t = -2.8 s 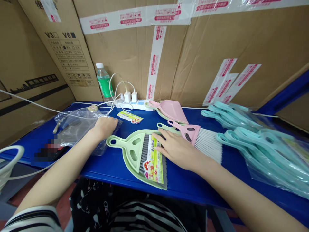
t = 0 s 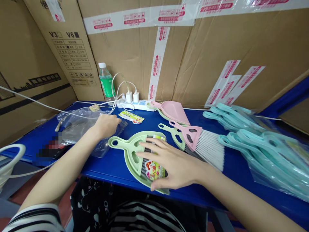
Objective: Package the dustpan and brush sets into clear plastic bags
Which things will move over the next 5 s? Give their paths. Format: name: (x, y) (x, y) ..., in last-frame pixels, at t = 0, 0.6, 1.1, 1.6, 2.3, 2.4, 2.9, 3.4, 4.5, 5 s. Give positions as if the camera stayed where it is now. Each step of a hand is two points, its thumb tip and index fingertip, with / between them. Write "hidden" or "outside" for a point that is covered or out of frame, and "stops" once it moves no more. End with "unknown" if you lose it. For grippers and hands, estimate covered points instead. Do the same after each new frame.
green dustpan and brush set with label: (144, 159) (146, 156) (146, 153) stops
clear plastic bag: (92, 134) (103, 138) (110, 138) (109, 138) (108, 142) stops
left hand: (112, 125)/(116, 125) (118, 124)/(122, 126) (123, 122)/(130, 123) (122, 121)/(127, 123) (128, 131)/(134, 136) (128, 132)/(135, 136) (132, 131)/(131, 136) (134, 131)/(129, 137) stops
right hand: (150, 189)/(136, 156) (149, 178)/(137, 151) (148, 175)/(139, 148) (151, 163)/(143, 143) (150, 160)/(143, 143) stops

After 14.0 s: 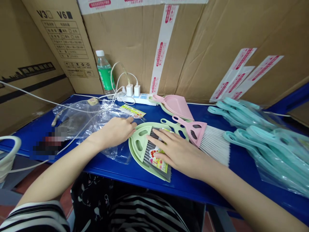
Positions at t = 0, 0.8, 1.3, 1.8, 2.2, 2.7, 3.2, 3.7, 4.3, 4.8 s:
green dustpan and brush set with label: (148, 148) (148, 148) (148, 148) (148, 148) (148, 148) (148, 148) (148, 148) (149, 148) (148, 144) (142, 143)
left hand: (134, 129)/(128, 132) (134, 130)/(129, 132) (134, 130)/(129, 132) (133, 130)/(129, 132) (133, 129)/(128, 132) (134, 130)/(129, 132) (133, 129)/(128, 132) (128, 124)/(124, 129) (129, 123)/(133, 127) (130, 125)/(133, 129)
right hand: (155, 153)/(145, 138) (155, 152)/(146, 138) (155, 151)/(146, 138) (155, 150)/(149, 144) (156, 150)/(152, 144) (158, 152)/(160, 144) (162, 145)/(160, 139) (171, 139)/(176, 138) (161, 147)/(157, 130) (158, 136)/(152, 121)

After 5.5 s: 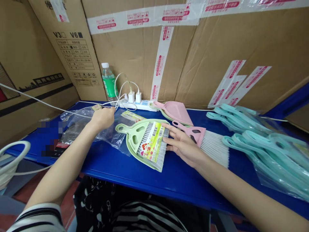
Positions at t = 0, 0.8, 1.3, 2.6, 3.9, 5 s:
green dustpan and brush set with label: (145, 140) (148, 139) (147, 138) (147, 140) (136, 138) (138, 139)
clear plastic bag: (116, 133) (122, 139) (125, 142) (125, 141) (130, 140) (132, 140)
left hand: (111, 114)/(114, 114) (117, 121)/(123, 120) (114, 126)/(115, 131) (117, 125)/(123, 121) (108, 121)/(114, 121) (114, 126)/(117, 125)
right hand: (161, 138)/(157, 122) (163, 137)/(160, 122) (162, 137)/(159, 122) (162, 137)/(158, 125) (156, 141)/(152, 134) (157, 154)/(148, 148)

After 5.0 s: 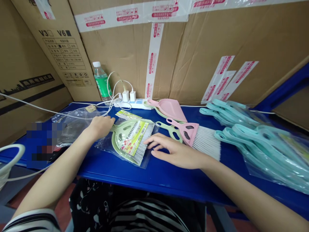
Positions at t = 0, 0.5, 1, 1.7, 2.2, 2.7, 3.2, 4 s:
right hand: (151, 152)/(142, 146) (151, 154)/(142, 148) (152, 156)/(142, 151) (153, 164)/(141, 156) (153, 158)/(141, 150) (152, 156)/(141, 149) stops

